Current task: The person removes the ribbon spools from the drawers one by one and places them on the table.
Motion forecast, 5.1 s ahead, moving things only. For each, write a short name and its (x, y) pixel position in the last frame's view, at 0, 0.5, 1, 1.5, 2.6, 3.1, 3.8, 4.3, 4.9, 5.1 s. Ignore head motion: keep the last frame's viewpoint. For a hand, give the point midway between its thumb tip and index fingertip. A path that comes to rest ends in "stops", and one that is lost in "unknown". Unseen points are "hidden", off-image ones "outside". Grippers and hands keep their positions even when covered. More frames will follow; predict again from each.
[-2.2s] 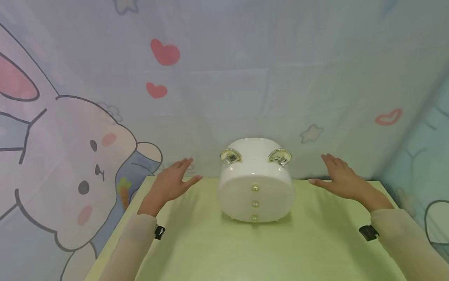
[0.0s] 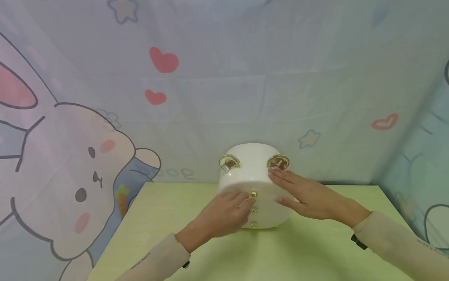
white arched drawer with gold knob: (254, 192) (254, 192) (254, 192) (255, 192) (255, 197) (256, 203) (257, 218) (258, 226) stops
pale yellow ribbon spool: hidden hidden hidden hidden hidden (254, 190) (255, 199) (256, 205) stops
left hand: (247, 202) (251, 195) (253, 192) (254, 190) (253, 199) (254, 209) (256, 225) (257, 234) (257, 241) (258, 242)

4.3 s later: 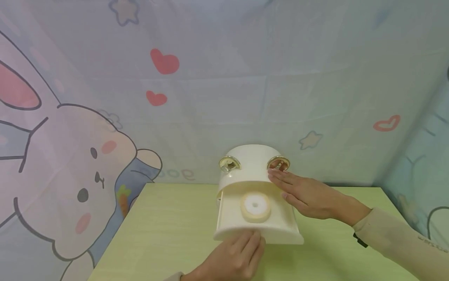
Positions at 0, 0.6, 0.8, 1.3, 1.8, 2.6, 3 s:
left hand: (257, 236) (257, 242) (258, 243) (259, 245) (260, 230) (257, 205) (258, 211)

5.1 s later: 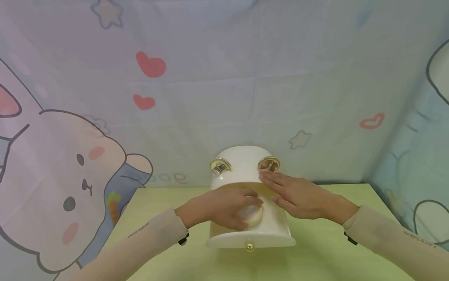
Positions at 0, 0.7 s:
pale yellow ribbon spool: (248, 211) (236, 206)
left hand: (251, 210) (240, 206)

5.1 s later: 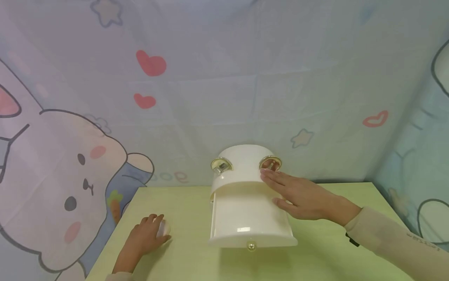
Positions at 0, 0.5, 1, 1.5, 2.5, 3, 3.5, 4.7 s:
left hand: (170, 221) (176, 216) (188, 216) (201, 228) (239, 255) (254, 262) (256, 253) (250, 235)

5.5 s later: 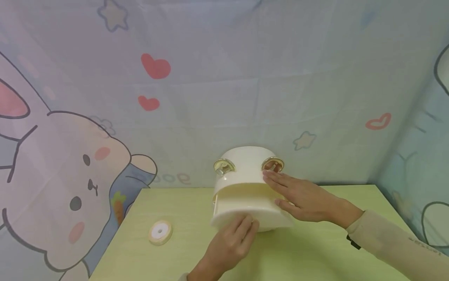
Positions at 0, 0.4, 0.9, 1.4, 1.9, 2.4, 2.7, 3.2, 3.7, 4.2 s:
white arched drawer with gold knob: (252, 215) (251, 205) (251, 201) (250, 197) stops
left hand: (251, 219) (250, 212) (250, 205) (249, 200) (249, 197) (248, 196) (249, 196) (250, 200) (251, 211) (252, 213)

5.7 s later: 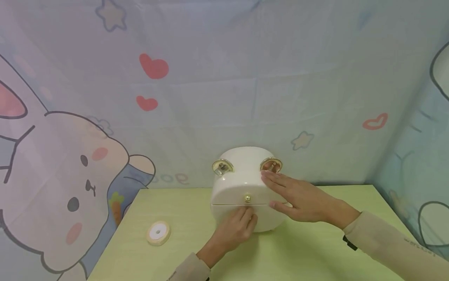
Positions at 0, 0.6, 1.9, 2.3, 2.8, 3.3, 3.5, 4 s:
white rectangular drawer with gold knob: (248, 215) (249, 218) (250, 227) (250, 234) (251, 240) (252, 246) stops
dark green ribbon spool: hidden (247, 207) (248, 211) (248, 215) (249, 221) (249, 226) stops
left hand: (248, 211) (249, 216) (249, 228) (249, 236) (253, 247) (258, 261) (257, 263) (257, 265)

